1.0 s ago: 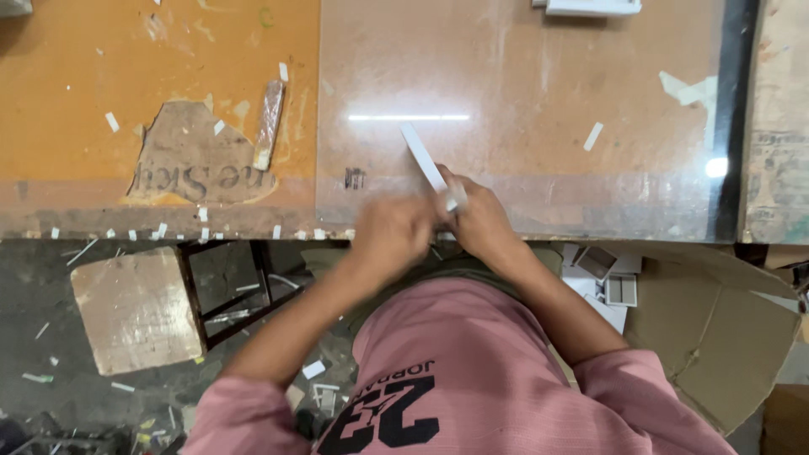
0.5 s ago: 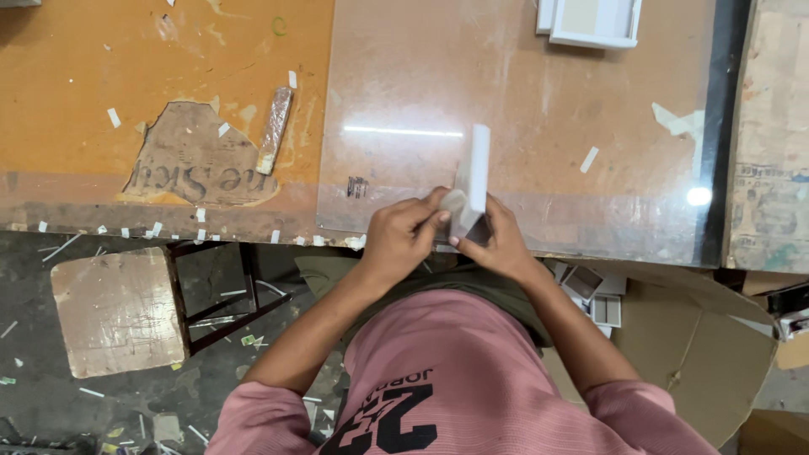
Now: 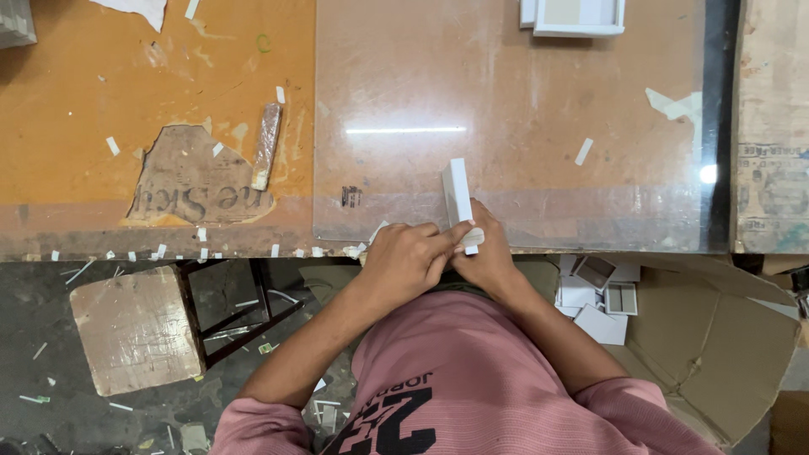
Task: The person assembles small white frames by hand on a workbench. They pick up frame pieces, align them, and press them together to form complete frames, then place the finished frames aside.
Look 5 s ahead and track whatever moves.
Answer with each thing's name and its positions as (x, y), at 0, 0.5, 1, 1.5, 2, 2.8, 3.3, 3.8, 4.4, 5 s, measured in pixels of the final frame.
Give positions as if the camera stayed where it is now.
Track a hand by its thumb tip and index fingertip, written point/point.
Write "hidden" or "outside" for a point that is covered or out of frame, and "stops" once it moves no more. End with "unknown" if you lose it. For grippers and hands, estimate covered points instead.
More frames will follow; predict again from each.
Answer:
small white square frame: (458, 200) (461, 206) (465, 180) (455, 170) (673, 287) hidden hidden hidden hidden hidden
small white square frame: (579, 15) (579, 15) (579, 15) (579, 15) (579, 15) (492, 160) (467, 197) (472, 195) (466, 214) (466, 187)
small flat beige smoothing tool: (470, 238) (460, 212) (446, 191) (427, 206) (410, 219) (442, 155) (476, 252) (457, 185) (464, 190) (470, 195)
left hand: (447, 254)/(469, 226) (445, 228)/(470, 202) (430, 204)/(436, 194) (451, 234)/(463, 221) (401, 226)/(404, 215) (427, 174)/(434, 145) (454, 257)/(480, 246) (425, 205)/(445, 179) (439, 160)/(447, 125) (449, 210)/(461, 181)
right hand: (451, 242)/(455, 215) (452, 242)/(455, 217) (475, 232)/(550, 177) (438, 222)/(509, 171) (633, 297)/(734, 275) (503, 155)/(487, 173) (481, 174)/(462, 183) (484, 202)/(460, 179) (464, 198)/(452, 218) (445, 234)/(452, 227)

